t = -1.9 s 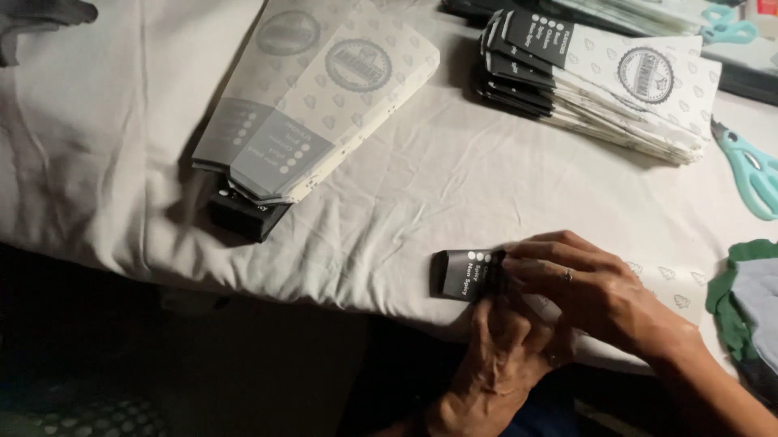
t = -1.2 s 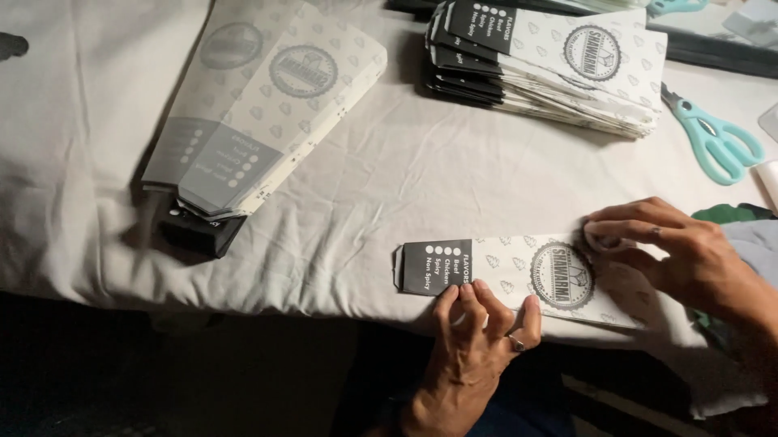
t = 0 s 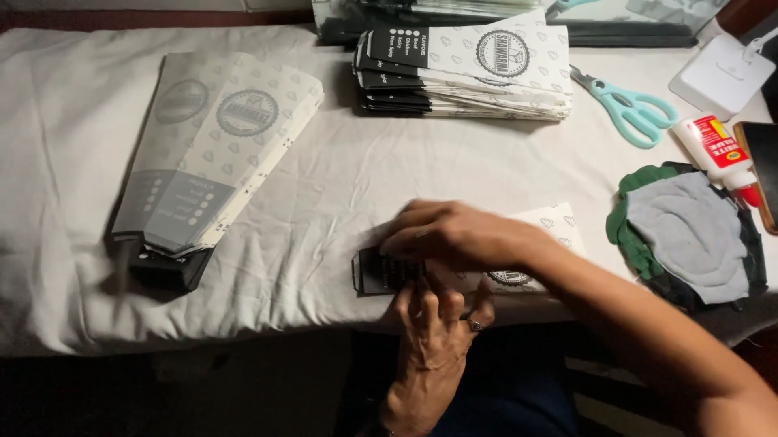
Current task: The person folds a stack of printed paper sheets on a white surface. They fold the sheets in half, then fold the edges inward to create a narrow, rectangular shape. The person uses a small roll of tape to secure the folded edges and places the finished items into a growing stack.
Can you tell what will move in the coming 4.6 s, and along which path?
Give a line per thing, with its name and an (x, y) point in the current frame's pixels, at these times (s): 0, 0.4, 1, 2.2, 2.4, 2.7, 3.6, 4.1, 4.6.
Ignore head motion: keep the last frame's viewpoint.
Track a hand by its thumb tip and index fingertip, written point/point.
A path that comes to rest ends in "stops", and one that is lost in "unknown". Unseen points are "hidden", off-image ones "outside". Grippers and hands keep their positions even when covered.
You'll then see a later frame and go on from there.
small roll of tape: hidden (563, 207) (616, 197) stops
bunch of folded printed paper wrappers: (480, 261) (483, 263) (484, 263) (501, 267) (535, 287) (539, 305) (513, 234) (488, 263) (490, 276)
folded printed paper wrapper: hidden hidden hidden (500, 236) (471, 181) (503, 35) (475, 51) stops
left hand: (453, 312)/(487, 278) (451, 308)/(486, 284) (431, 275)/(441, 297) (465, 234)/(449, 232) (443, 141)/(442, 142) (438, 4)/outside (481, 297)/(485, 231) (456, 261)/(453, 259) (478, 263)/(467, 254)
right hand: (404, 261)/(387, 252) (560, 216)/(545, 201) (545, 300)/(543, 272) (539, 269)/(539, 262) (565, 331)/(563, 325) (575, 348)/(568, 315) (559, 251)/(540, 242) (535, 224)/(516, 214) (504, 243)/(513, 226)

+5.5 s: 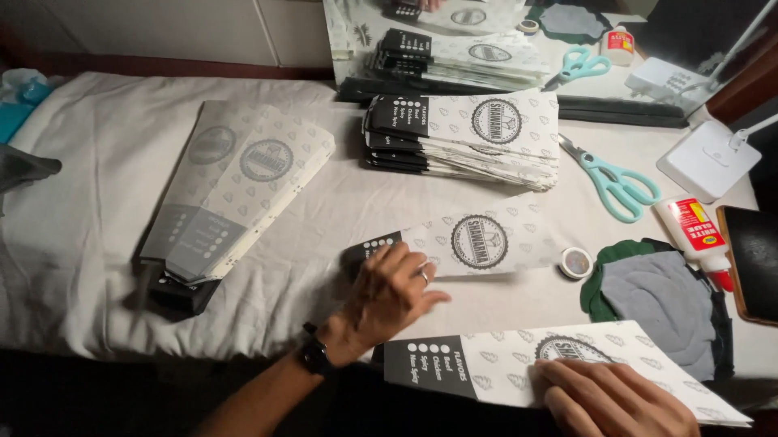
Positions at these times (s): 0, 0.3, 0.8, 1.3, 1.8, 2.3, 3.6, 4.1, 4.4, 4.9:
bunch of folded printed paper wrappers: (535, 367) (509, 330) (476, 311) (462, 342) (532, 398) (468, 328) (504, 356) (467, 329) (463, 329) (475, 365)
folded printed paper wrapper: hidden hidden hidden (465, 307) (449, 218) (455, 240) hidden hidden hidden hidden
left hand: (445, 295)/(432, 265) (439, 303)/(437, 297) (453, 327)/(443, 322) (453, 319)/(446, 315) (414, 212)/(416, 211) (456, 340)/(451, 320) (430, 248)/(411, 247) (452, 323)/(448, 316) (451, 326)/(443, 321) (414, 232)/(411, 232)
right hand: (561, 393)/(551, 391) (528, 362)/(522, 348) (508, 310)/(501, 322) (486, 319)/(493, 315) (540, 426)/(526, 400) (498, 322)/(487, 317) (514, 395)/(510, 380) (491, 313)/(489, 309) (478, 323)/(491, 312) (501, 391)/(487, 367)

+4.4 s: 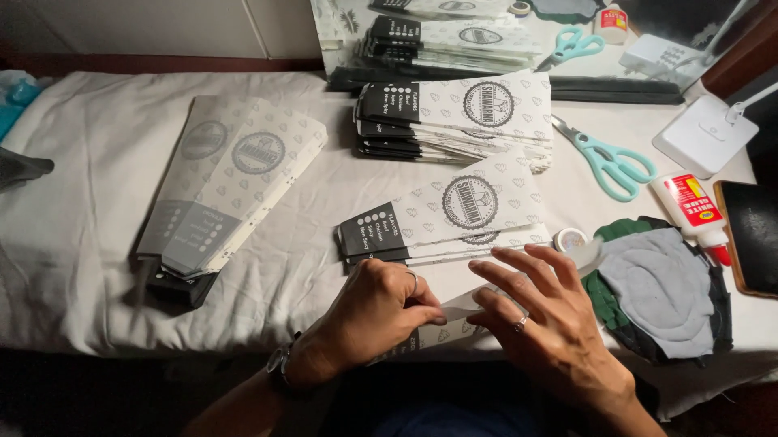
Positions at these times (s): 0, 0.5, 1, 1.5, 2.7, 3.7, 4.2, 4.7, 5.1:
bunch of folded printed paper wrappers: (456, 318) (467, 353) (507, 374) (432, 222) (444, 230) (464, 246) stops
folded printed paper wrapper: hidden (442, 243) (437, 212) hidden hidden hidden hidden hidden hidden
left hand: (444, 315)/(436, 311) (404, 223)/(401, 223) (414, 222)/(410, 213) (353, 171)/(355, 177) (395, 263)/(397, 224) (459, 147)/(458, 133) (459, 145)/(459, 140) (463, 145)/(462, 138) (466, 154)/(458, 140)
right hand: (468, 310)/(481, 299) (493, 377)/(478, 354) (547, 407)/(548, 377) (461, 191)/(464, 204) (486, 275)/(449, 193) (519, 190)/(515, 175) (530, 195)/(514, 176) (521, 206)/(507, 191) (508, 186)/(509, 178)

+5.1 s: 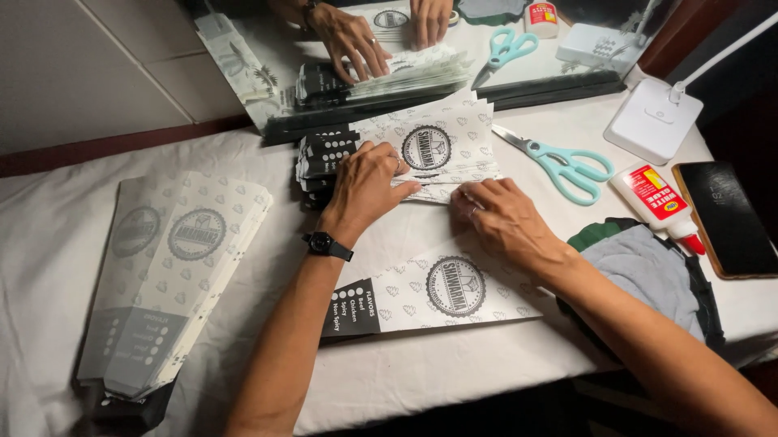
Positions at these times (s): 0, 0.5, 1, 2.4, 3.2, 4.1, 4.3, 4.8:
bunch of folded printed paper wrappers: (425, 294) (425, 294) (425, 294) (384, 146) (391, 156) stops
thick stack of folded printed wrappers: (401, 155) (400, 155) (401, 152) (387, 174) (394, 172) stops
left hand: (415, 186)/(405, 172) (411, 188)/(404, 174) (412, 183)/(403, 169) (374, 219)/(361, 116) (369, 215)/(364, 133) (367, 217)/(363, 138) (368, 214)/(357, 139) (374, 217)/(360, 128)
right hand: (462, 216)/(461, 206) (485, 225)/(483, 224) (503, 219)/(505, 209) (424, 217)/(387, 107) (441, 216)/(380, 118) (442, 224)/(397, 123) (447, 206)/(393, 120) (445, 206)/(391, 115)

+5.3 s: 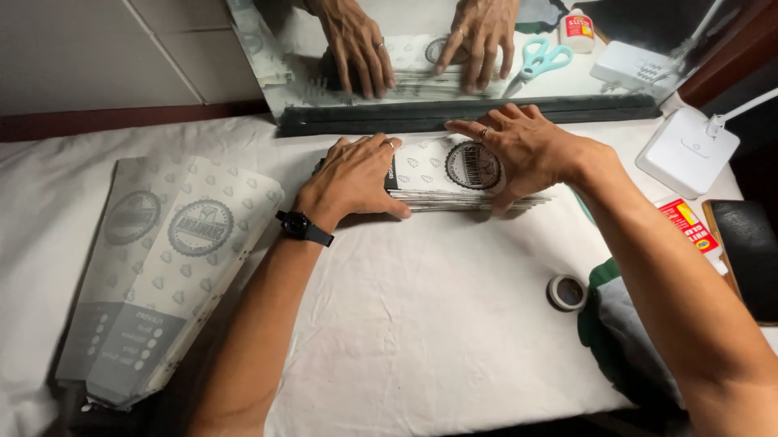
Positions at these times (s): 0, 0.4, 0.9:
left hand: (411, 221)/(396, 144) (406, 226)/(392, 146) (434, 216)/(410, 123)
right hand: (494, 223)/(451, 120) (484, 239)/(450, 126) (460, 221)/(426, 128)

